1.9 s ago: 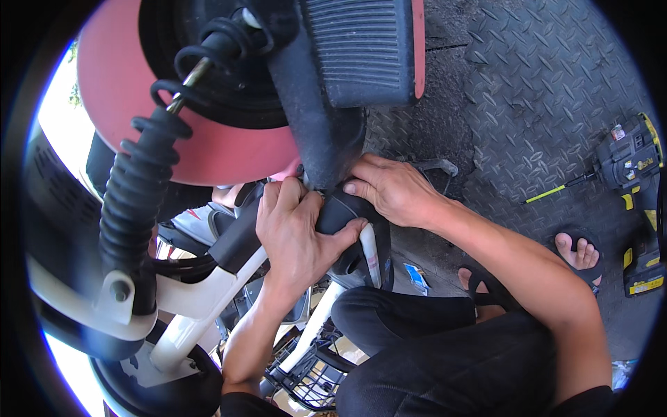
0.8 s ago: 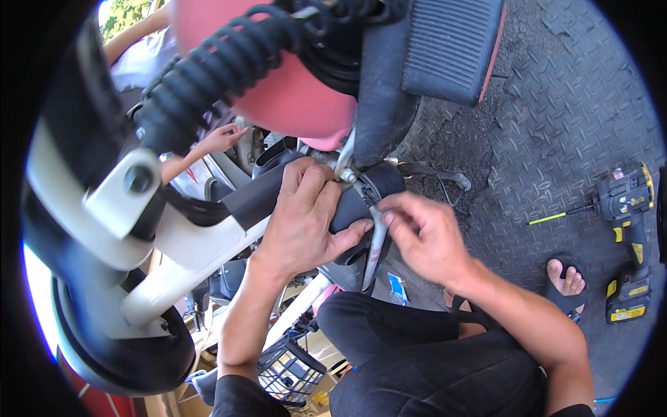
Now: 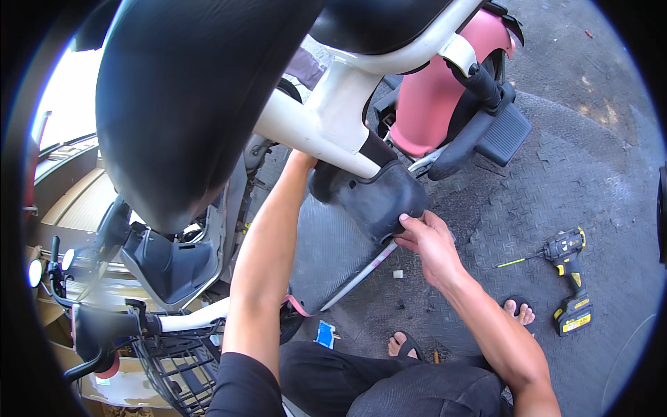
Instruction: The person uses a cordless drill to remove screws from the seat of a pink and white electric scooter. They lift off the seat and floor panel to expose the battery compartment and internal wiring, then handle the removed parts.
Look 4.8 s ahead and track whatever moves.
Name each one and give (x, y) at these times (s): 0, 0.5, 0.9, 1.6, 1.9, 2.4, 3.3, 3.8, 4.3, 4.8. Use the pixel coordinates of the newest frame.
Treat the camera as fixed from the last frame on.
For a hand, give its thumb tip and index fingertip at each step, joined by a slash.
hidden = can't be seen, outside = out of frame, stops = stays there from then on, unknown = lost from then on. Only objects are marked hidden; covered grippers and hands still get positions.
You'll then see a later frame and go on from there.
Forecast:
black plastic floor panel: (349, 224) (346, 225) (355, 218) (365, 215) (361, 216) (361, 216) (361, 216) (358, 220) (348, 225) (348, 225)
left hand: (341, 132)/(336, 128) (342, 141)/(339, 137) (331, 157)/(329, 154) (317, 167)/(316, 166) (309, 171)/(309, 169) (273, 192)/(279, 184) (338, 153)/(339, 151) (345, 141)/(348, 139) (345, 151)/(344, 149) (351, 147)/(349, 140)
right hand: (404, 209)/(402, 219) (403, 199)/(410, 223) (391, 204)/(402, 219) (386, 223)/(410, 237) (433, 179)/(433, 179) (419, 198)/(419, 189) (451, 242)/(449, 240) (385, 242)/(393, 219) (385, 263)/(404, 223) (474, 280)/(468, 273)

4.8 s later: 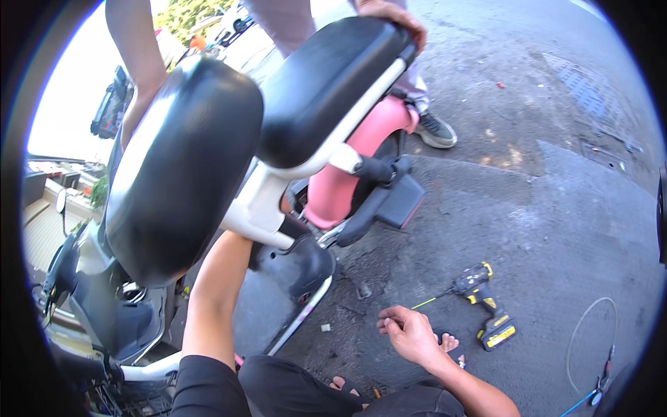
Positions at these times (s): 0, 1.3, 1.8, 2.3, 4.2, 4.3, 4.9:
black plastic floor panel: (276, 287) hidden (268, 288) (269, 292) (301, 358) (303, 362) (323, 406)
pink and white electric scooter: (273, 238) (269, 264) (272, 235) (312, 264) (287, 275) (287, 275) (274, 280)
left hand: (275, 220)/(274, 213) (295, 226)/(278, 233) (279, 244)/(283, 244) (286, 243)/(290, 248) (289, 310)/(286, 311) (289, 317)/(286, 316) (321, 393)/(307, 376)
right hand: (388, 321)/(382, 316) (335, 77)/(322, 69) (330, 69)/(334, 68) (308, 230)/(325, 237) (263, 170)/(273, 183) (263, 155)/(273, 168) (313, 62)/(323, 76)

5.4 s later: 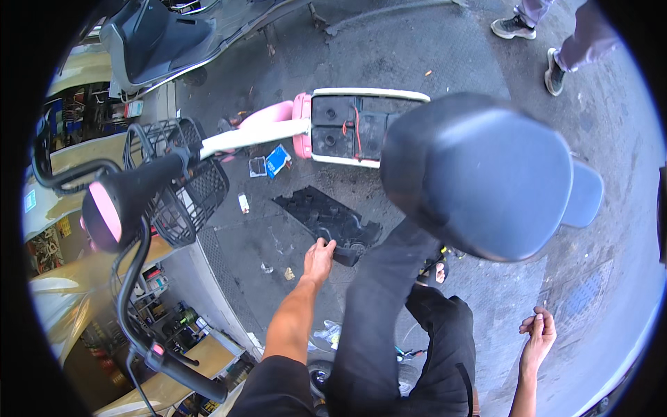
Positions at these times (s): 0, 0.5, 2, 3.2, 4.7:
black plastic floor panel: (328, 221) (308, 239) (310, 202) (334, 199) (321, 210)
small oblong black plastic cover: hidden (450, 224) (439, 192) (453, 179) (379, 208)
left hand: (329, 254)/(332, 249) (295, 278)/(298, 276) (305, 171)/(311, 161) (344, 167)/(343, 163) (317, 204)/(320, 179)
right hand: (540, 312)/(533, 309) (459, 268)/(463, 264) (439, 199)/(438, 182) (442, 184)/(456, 178) (380, 217)/(378, 197)

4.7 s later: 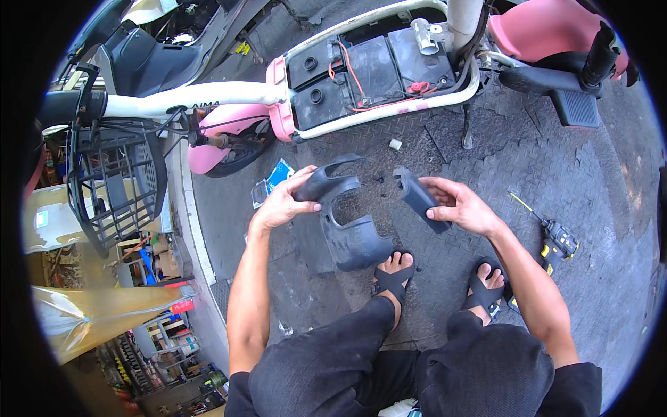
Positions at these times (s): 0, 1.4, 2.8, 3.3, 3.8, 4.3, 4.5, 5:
black plastic floor panel: (328, 224) (346, 223) (341, 222) stops
small oblong black plastic cover: (422, 200) (525, 72) (563, 105) (508, 167) (473, 209) stops
left hand: (320, 214)/(322, 175) (343, 202)/(347, 175) (342, 202)/(344, 175) (342, 201)/(346, 175) (354, 187)/(353, 165) (317, 97)/(310, 87) (335, 83)/(331, 80) (332, 84)/(332, 79)
right hand: (426, 213)/(417, 184) (548, 93)/(540, 58) (575, 123)/(557, 105) (518, 176)/(512, 172) (482, 230)/(492, 201) (479, 215)/(480, 199) (478, 223)/(477, 211) (478, 228)/(475, 220)

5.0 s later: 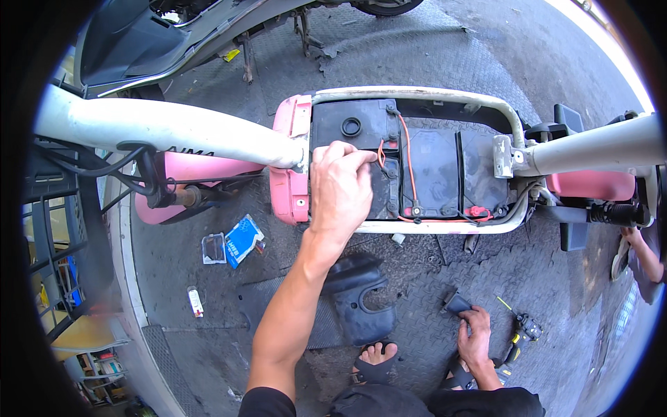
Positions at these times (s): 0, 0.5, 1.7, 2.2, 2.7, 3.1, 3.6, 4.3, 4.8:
left hand: (369, 164)/(368, 156) (367, 192)/(355, 156) (382, 172)/(380, 166) (377, 165)/(373, 160) (391, 178)/(388, 172) (375, 173)/(379, 165) (375, 174)/(372, 167) (380, 174)/(382, 162) (373, 168)/(374, 163)
right hand: (464, 323)/(463, 316) (487, 332)/(490, 321) (505, 345)/(517, 345) stops

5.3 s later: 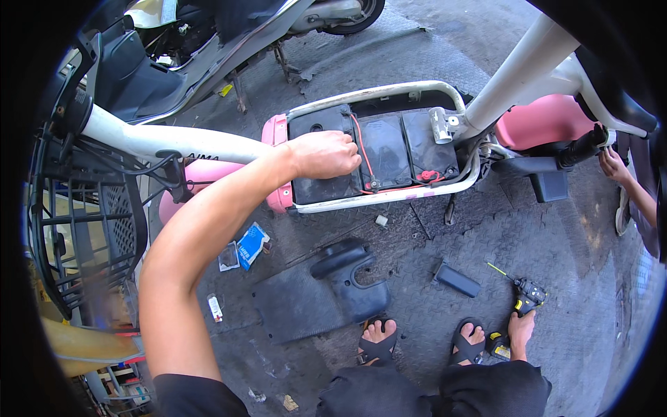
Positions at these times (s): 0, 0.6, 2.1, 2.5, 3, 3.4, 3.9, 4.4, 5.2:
black and yellow cordless drill: (522, 309) (522, 307) (488, 297) (488, 300) (482, 305) (473, 302) (482, 311) (519, 308) (523, 298)
left hand: (342, 165)/(340, 160) (345, 158)/(354, 154) (365, 190)/(358, 184) (364, 185)/(360, 183) (360, 190)/(356, 183) (357, 190)/(356, 178) (354, 185)/(350, 177) (346, 183)/(346, 175) (354, 182)/(348, 174)
right hand: (515, 314)/(528, 313) (516, 314)/(529, 313) (508, 280)/(489, 285) (508, 283)/(489, 289) (495, 286)/(482, 294) (482, 286)/(471, 294) (486, 298)/(475, 306) (520, 291)/(514, 305) (375, 335)/(368, 329)

